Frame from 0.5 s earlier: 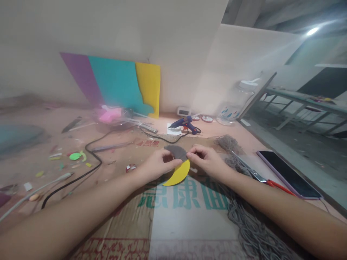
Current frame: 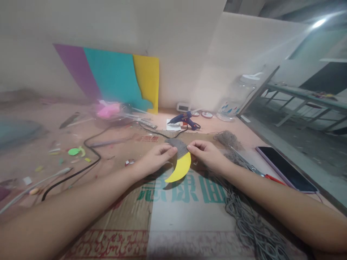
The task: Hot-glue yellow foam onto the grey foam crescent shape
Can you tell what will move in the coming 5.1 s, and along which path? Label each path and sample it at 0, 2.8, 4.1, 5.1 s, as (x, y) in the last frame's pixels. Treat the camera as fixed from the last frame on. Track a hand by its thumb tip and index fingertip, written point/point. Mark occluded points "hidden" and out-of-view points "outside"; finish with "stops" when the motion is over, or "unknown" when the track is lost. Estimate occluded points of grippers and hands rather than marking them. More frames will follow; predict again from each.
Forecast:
left hand: (180, 151)/(177, 159) (179, 152)/(175, 157) (179, 151)/(173, 158) (173, 143)/(173, 146)

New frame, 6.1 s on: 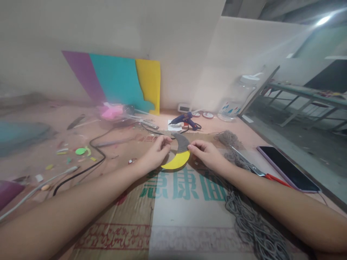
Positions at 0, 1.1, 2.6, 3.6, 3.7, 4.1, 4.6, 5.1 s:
left hand: (172, 146)/(171, 143) (180, 152)/(174, 157) (178, 148)/(174, 152) (178, 146)/(174, 150) (179, 147)/(175, 151) (176, 143)/(173, 147) (177, 142)/(172, 142) (178, 146)/(174, 154)
right hand: (188, 146)/(189, 153) (188, 147)/(191, 156) (187, 148)/(192, 158) (187, 149)/(188, 153) (186, 150)/(187, 153) (195, 143)/(195, 146) (188, 152)/(188, 153) (192, 152)/(191, 154)

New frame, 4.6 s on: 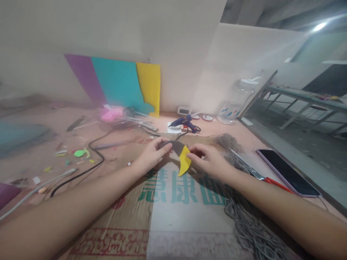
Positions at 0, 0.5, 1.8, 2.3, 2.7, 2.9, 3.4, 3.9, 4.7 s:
yellow and grey foam crescent: (183, 153) (184, 150) (179, 144) (180, 145) (180, 144) (180, 145) (178, 144) stops
blue hot glue gun: (183, 121) (183, 121) (183, 121) (183, 121) (184, 120) (184, 120) (205, 118) (204, 149) (201, 151)
left hand: (176, 144)/(172, 145) (177, 148)/(173, 156) (173, 144)/(170, 146) (174, 145)/(172, 145) (174, 145)/(172, 146) (174, 145)/(172, 145) (172, 143)/(169, 144) stops
right hand: (187, 155)/(187, 156) (191, 155)/(190, 156) (189, 148)/(189, 151) (194, 129)/(195, 120) unknown

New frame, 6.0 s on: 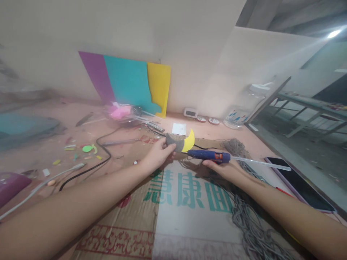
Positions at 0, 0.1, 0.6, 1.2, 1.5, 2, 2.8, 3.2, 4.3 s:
blue hot glue gun: (210, 155) (210, 155) (210, 155) (211, 155) (211, 153) (212, 152) (214, 150) (218, 148) (192, 120)
right hand: (202, 160)/(204, 160) (202, 160)/(204, 160) (201, 160)/(204, 160) (202, 159)/(206, 161) (204, 157)/(203, 158) (204, 156)/(204, 156) (206, 153)/(204, 153) (210, 150)/(209, 149) (193, 125)/(193, 125)

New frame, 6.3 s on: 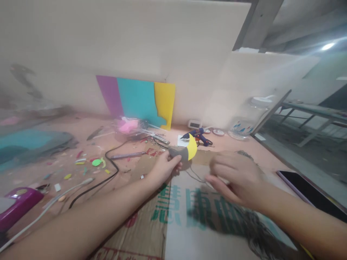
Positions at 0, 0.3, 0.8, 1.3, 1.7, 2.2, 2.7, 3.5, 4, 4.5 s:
yellow and grey foam crescent: (188, 152) (187, 151) (189, 151) (196, 162) (197, 166) (199, 171) (203, 187) (200, 162) (197, 164) (194, 168)
left hand: (183, 156)/(180, 157) (183, 158)/(180, 160) (187, 159)/(181, 160) (189, 164)/(187, 164) (189, 167)/(189, 167) (187, 169)/(190, 170) (189, 181)/(195, 180) (191, 169)/(187, 170) (190, 167)/(187, 163) (189, 166)/(189, 170)
right hand: (204, 174)/(213, 181) (195, 170)/(193, 162) (194, 176)/(185, 172) (202, 164)/(203, 165) (206, 161)/(204, 160) (208, 159)/(206, 160) (205, 164)/(209, 166) (205, 157)/(206, 162) (200, 162)/(201, 166) (199, 166)/(199, 169)

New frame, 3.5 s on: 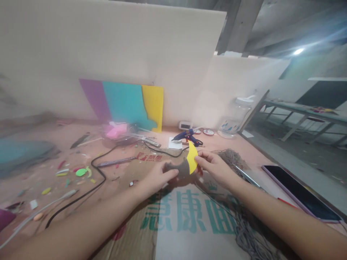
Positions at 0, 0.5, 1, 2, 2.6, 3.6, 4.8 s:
yellow and grey foam crescent: (189, 163) (186, 165) (183, 169) (187, 164) (185, 167) stops
left hand: (181, 171)/(177, 172) (179, 168)/(177, 164) (178, 168)/(179, 172) (177, 168)/(175, 164) (182, 176)/(176, 174) stops
right hand: (193, 158)/(195, 162) (189, 163)/(190, 167) (188, 167)/(189, 170) (188, 165)/(188, 165) (186, 170)/(185, 170) (186, 170)/(185, 171) (186, 173)/(185, 173)

